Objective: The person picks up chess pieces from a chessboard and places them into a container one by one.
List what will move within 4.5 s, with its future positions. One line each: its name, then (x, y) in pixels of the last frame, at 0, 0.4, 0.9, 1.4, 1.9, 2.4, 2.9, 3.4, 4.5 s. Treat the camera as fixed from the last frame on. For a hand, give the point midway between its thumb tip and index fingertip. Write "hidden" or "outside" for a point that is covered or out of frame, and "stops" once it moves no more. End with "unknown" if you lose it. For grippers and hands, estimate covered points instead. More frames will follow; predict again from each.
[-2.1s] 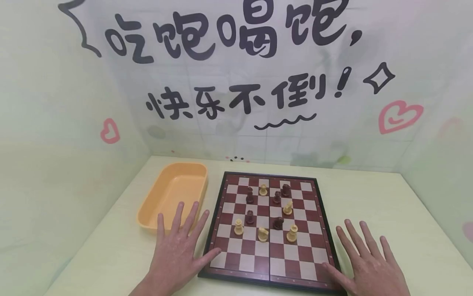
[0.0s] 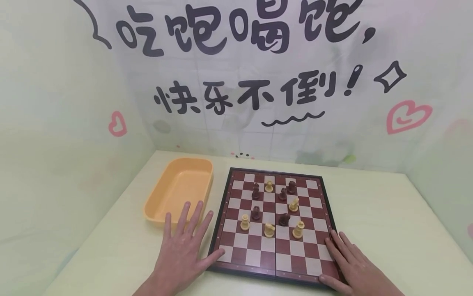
left hand: (212, 230) (210, 226) (227, 223) (234, 222) (237, 222) stops

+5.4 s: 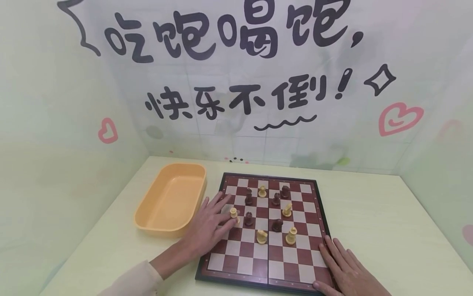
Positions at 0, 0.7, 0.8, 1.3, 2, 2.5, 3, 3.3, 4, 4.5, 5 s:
cream chess rook: (234, 215) (229, 212) (228, 212) (221, 207) (213, 206) (203, 203) (190, 198) (184, 196) (168, 190) (174, 202) (186, 216)
left hand: (230, 217) (224, 215) (224, 215) (217, 212) (209, 210) (199, 208) (187, 202) (181, 201) (167, 195) (162, 190) (162, 188)

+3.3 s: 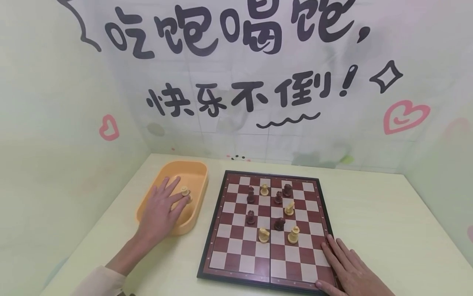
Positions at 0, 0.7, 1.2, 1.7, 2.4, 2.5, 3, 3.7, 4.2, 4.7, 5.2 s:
cream chess rook: (186, 195) (170, 188) (175, 200) (188, 215) stops
left hand: (183, 199) (168, 193) (164, 188) (164, 186) (180, 190) (182, 191) unknown

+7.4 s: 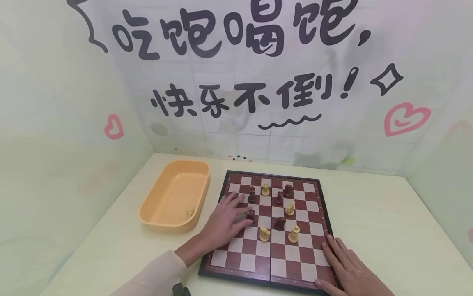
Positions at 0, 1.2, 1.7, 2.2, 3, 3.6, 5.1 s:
dark brown chess rook: (251, 216) (252, 216) (252, 216) (253, 216) (250, 210) (245, 206) (229, 198)

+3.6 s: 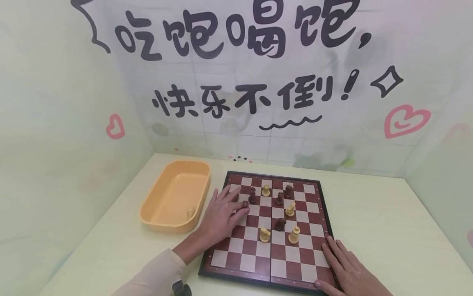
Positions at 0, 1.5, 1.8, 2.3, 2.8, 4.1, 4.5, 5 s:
dark brown chess rook: (245, 206) (230, 198) (226, 197) (216, 195) (209, 193) (190, 188) (186, 188) (180, 187)
left hand: (241, 208) (225, 200) (222, 198) (213, 196) (206, 195) (188, 189) (183, 190) (177, 188)

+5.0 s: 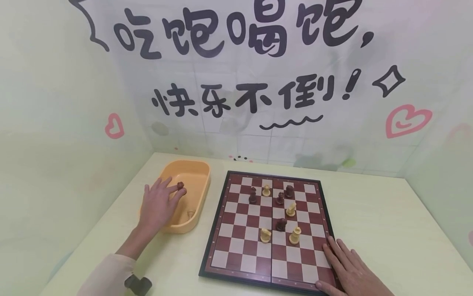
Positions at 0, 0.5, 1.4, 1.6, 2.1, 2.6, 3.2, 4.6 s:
dark brown chess rook: (180, 187) (182, 198) hidden hidden (158, 219) stops
left hand: (177, 188) (173, 185) (191, 188) (193, 188) (201, 190) (206, 189) (220, 187) (234, 194)

